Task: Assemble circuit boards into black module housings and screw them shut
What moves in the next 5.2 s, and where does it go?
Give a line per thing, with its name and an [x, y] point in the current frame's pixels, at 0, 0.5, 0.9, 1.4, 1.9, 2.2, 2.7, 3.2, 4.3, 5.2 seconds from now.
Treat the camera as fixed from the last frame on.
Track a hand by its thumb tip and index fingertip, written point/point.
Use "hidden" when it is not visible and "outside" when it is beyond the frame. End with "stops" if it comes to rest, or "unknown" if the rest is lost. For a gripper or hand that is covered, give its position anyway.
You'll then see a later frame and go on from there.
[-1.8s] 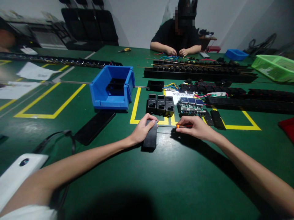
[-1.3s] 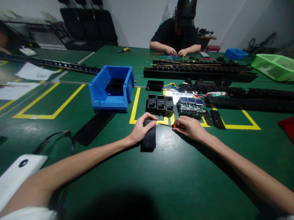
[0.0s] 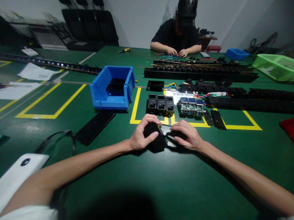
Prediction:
black module housing: [154, 136] [159, 137] [162, 127] [162, 127] [161, 128] [160, 126] [161, 126] [162, 129] [164, 131] [156, 122]
left hand: [158, 134]/[159, 125] [161, 152]/[167, 145] [162, 135]/[162, 120] [163, 136]/[162, 120] [163, 137]/[163, 122] [162, 135]/[161, 120] [164, 135]/[163, 122] [164, 141]/[166, 119] [164, 142]/[169, 119] [162, 132]/[158, 110]
right hand: [173, 139]/[169, 130] [171, 139]/[168, 128] [173, 134]/[174, 123] [176, 133]/[172, 119] [175, 134]/[173, 121] [174, 135]/[174, 117] [177, 132]/[177, 120] [177, 129]/[171, 120] [172, 137]/[169, 121] [173, 132]/[173, 116]

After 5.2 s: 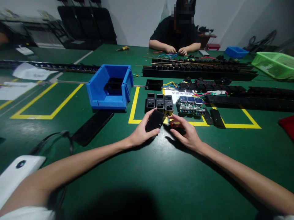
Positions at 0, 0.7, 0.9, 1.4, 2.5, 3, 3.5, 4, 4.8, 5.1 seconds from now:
orange and black screwdriver: [175, 125] [174, 124] [173, 124] [183, 118] [180, 121] stops
left hand: [161, 132]/[157, 109] [151, 121]/[158, 114] [150, 118]/[157, 114] [154, 119]/[155, 108] [155, 120]/[151, 110] stops
right hand: [172, 132]/[172, 115] [176, 127]/[174, 118] [176, 127]/[174, 122] [186, 124]/[184, 118] [188, 121]/[189, 120] [187, 122]/[187, 120] [187, 122]/[188, 120] [187, 122]/[187, 120] [188, 123]/[188, 120] [189, 121]/[188, 120]

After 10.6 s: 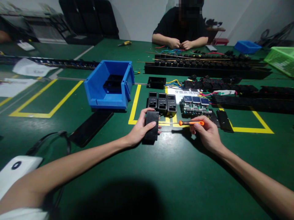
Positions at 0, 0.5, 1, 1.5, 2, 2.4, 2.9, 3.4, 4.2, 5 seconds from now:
right hand: [194, 123]/[193, 121] [194, 122]/[192, 126] [194, 124]/[192, 122] [194, 125]/[193, 122] [195, 124]/[192, 123] [194, 122]/[191, 125] [194, 124]/[192, 121] [193, 122]/[192, 129] [193, 124]/[190, 124] [190, 127]/[190, 125]

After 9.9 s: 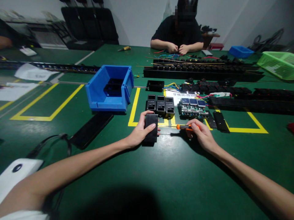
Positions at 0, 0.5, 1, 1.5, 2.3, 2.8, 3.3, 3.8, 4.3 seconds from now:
orange and black screwdriver: [180, 126] [179, 125] [180, 127] [179, 124] [180, 128] [180, 126] [179, 126] [185, 123] [185, 122]
left hand: [156, 124]/[152, 113] [155, 124]/[152, 113] [157, 125]/[153, 114] [156, 123]/[152, 113] [156, 124]/[153, 113] [156, 123]/[153, 114] [156, 123]/[153, 113] [152, 120]/[157, 118] [154, 126]/[159, 120]
right hand: [191, 124]/[189, 127] [188, 126]/[189, 125] [190, 124]/[189, 128] [189, 126]/[189, 122] [188, 128]/[188, 125] [188, 129]/[188, 125] [189, 127]/[188, 127] [195, 123]/[193, 123] [196, 122]/[194, 123]

